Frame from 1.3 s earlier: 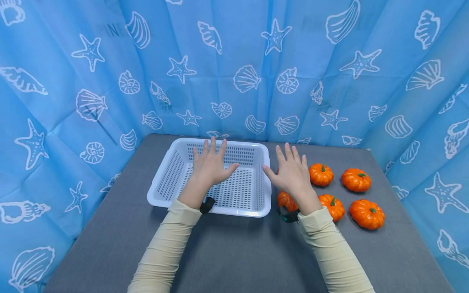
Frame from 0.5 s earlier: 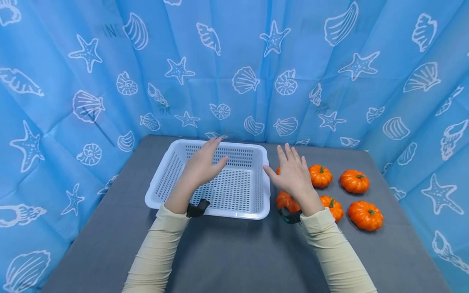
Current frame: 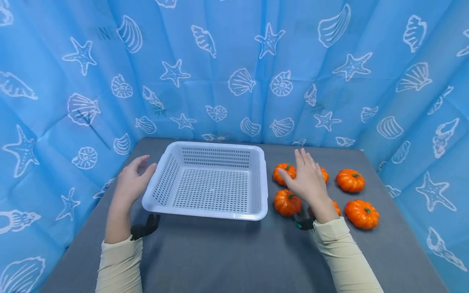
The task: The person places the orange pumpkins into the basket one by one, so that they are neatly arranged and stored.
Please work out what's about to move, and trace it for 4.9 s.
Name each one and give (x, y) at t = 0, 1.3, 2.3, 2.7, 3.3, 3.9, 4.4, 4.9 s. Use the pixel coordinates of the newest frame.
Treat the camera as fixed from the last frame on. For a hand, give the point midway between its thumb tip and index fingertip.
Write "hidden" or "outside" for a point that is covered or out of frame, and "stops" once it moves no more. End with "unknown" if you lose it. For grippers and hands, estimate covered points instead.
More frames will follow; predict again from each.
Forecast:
small orange pumpkin: (362, 214) (362, 214) (362, 214) (362, 214) (362, 213) (361, 214) (362, 213) (359, 198)
left hand: (157, 160) (159, 183) stops
right hand: (293, 160) (361, 181) (380, 202) (380, 209) (371, 211) (367, 210) (367, 209) (362, 191)

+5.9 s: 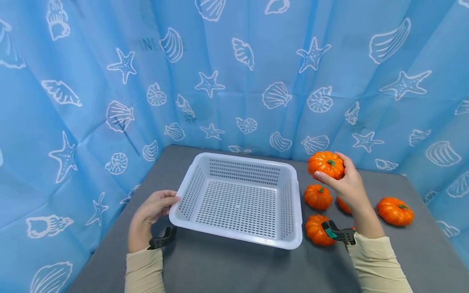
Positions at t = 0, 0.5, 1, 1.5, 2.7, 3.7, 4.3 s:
small orange pumpkin: (326, 166) (285, 155) (244, 158) (222, 165) (209, 182) stops
right hand: (333, 162) (289, 150) (248, 154) (226, 162) (212, 181) (214, 181) (216, 184)

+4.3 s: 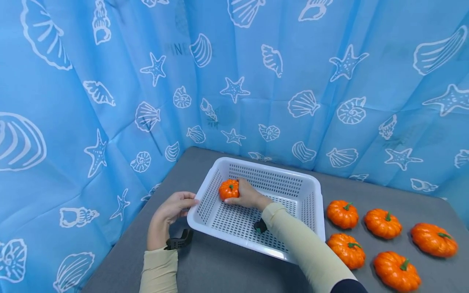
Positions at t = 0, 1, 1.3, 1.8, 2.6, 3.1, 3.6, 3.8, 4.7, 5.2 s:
right hand: (234, 190) (264, 169) (290, 163) (346, 180) (407, 228) (420, 257) (411, 264) (410, 265) (405, 266) (409, 267)

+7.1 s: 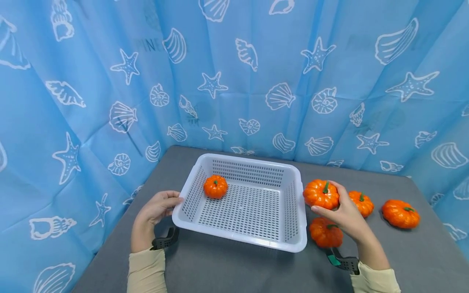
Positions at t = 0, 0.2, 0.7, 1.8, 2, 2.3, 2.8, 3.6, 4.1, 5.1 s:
small orange pumpkin: (322, 195) (309, 188) (274, 169) (242, 181) (240, 183) (241, 186) (240, 188) stops
right hand: (327, 192) (314, 185) (278, 168) (241, 182) (239, 184) (239, 186) (240, 187) (245, 190) (246, 193) (274, 171)

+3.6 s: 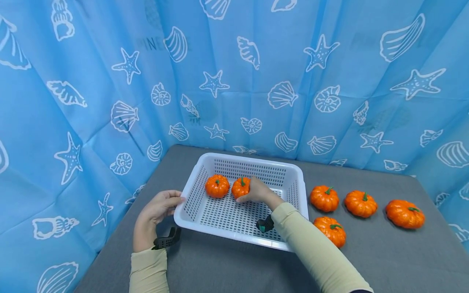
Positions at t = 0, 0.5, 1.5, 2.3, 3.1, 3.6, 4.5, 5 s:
right hand: (247, 190) (248, 192) (277, 171) (342, 205) (340, 231) stops

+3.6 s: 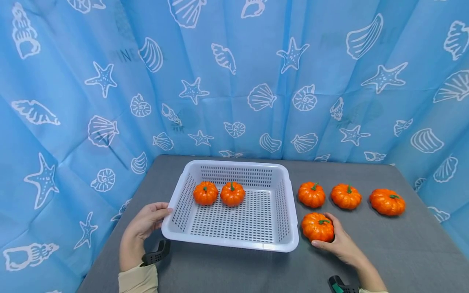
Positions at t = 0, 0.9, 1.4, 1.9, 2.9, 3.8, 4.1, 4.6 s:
small orange pumpkin: (318, 228) (319, 227) (321, 227) (325, 214) (268, 169) (256, 191) stops
right hand: (325, 226) (326, 225) (327, 224) (330, 211) (273, 169) (259, 192) stops

